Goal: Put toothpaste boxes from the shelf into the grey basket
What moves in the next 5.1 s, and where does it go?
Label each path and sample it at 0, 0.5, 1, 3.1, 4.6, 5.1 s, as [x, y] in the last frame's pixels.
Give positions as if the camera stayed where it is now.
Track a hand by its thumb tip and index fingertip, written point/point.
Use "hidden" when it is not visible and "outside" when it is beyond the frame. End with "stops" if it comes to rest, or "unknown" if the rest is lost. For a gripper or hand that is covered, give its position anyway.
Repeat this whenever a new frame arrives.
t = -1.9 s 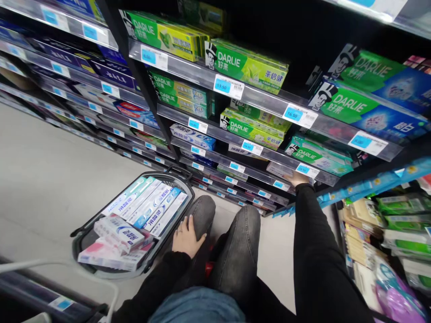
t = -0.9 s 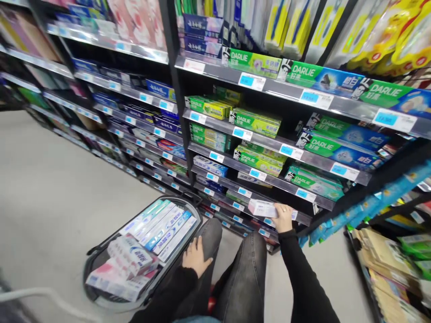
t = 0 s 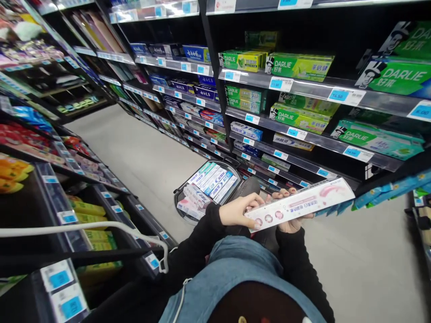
pink and white toothpaste box: [300, 205] [276, 204] [247, 194] hidden hidden [193, 193]
left hand: [262, 230]/[263, 207] [265, 231]/[274, 215] [246, 187]/[256, 182] unknown
right hand: [313, 214]/[287, 193] [291, 203]/[269, 196] [262, 197]/[257, 198] [286, 217]/[286, 218] [290, 216]/[288, 218] [292, 217]/[289, 218]

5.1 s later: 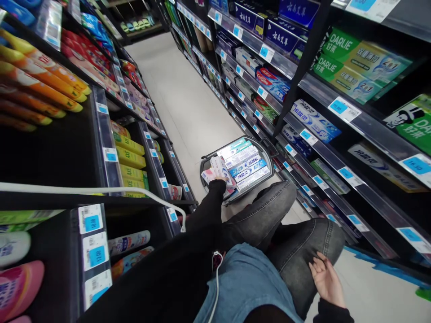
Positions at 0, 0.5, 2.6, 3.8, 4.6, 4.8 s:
pink and white toothpaste box: [219, 168] [218, 161] hidden hidden [251, 167] [252, 167]
left hand: [227, 175]/[223, 175] [217, 176]/[214, 172] unknown
right hand: [326, 260]/[318, 253] [327, 261]/[319, 253] [332, 262]/[323, 253] stops

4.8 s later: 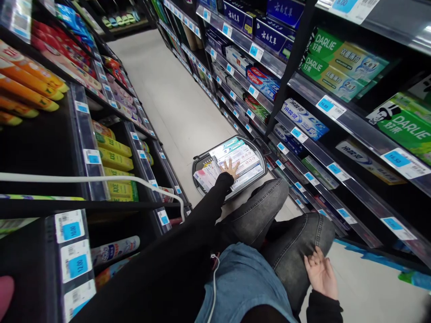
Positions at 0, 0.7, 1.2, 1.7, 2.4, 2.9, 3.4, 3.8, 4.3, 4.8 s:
pink and white toothpaste box: [214, 170] hidden hidden [224, 150] [234, 157] [239, 158] stops

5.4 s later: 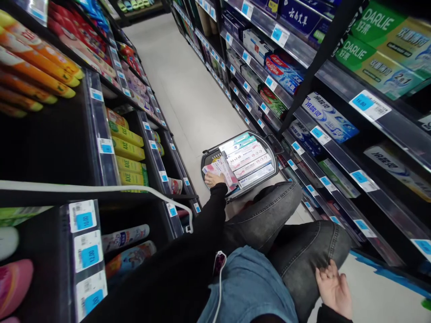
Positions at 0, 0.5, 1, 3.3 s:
pink and white toothpaste box: [217, 173] [218, 161] [219, 149] [217, 141]

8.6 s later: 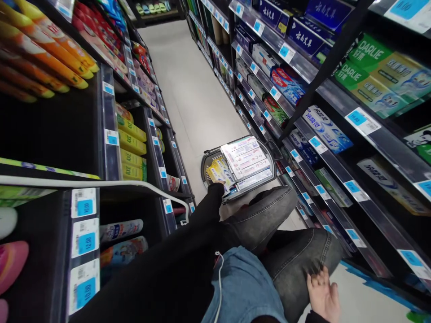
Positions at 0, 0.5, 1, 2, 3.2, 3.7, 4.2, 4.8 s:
yellow and white toothpaste box: [223, 173] [218, 173] [212, 172] hidden [258, 148] stops
yellow and white toothpaste box: [214, 175] [214, 175] [214, 175] [214, 175] [214, 175] hidden hidden [249, 151]
right hand: [335, 280]/[325, 268] [337, 279]/[327, 270] [336, 280]/[326, 269] [334, 278]/[322, 265] [337, 280]/[328, 271] [337, 273]/[328, 265] [335, 268]/[323, 258] [335, 271]/[321, 256]

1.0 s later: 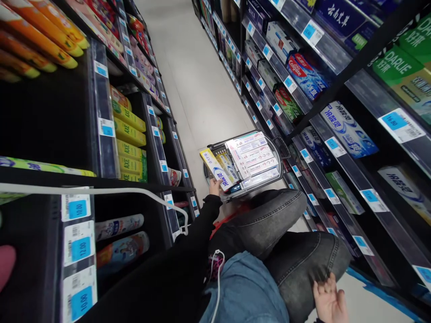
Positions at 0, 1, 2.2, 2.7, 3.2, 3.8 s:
yellow and white toothpaste box: [215, 169] hidden [266, 145] stops
yellow and white toothpaste box: [223, 169] [223, 169] [223, 169] hidden hidden [259, 150]
right hand: [341, 287]/[331, 274] [340, 286]/[327, 270] [343, 288]/[333, 276] [342, 280]/[332, 270] [340, 275]/[328, 263] [342, 279]/[327, 262]

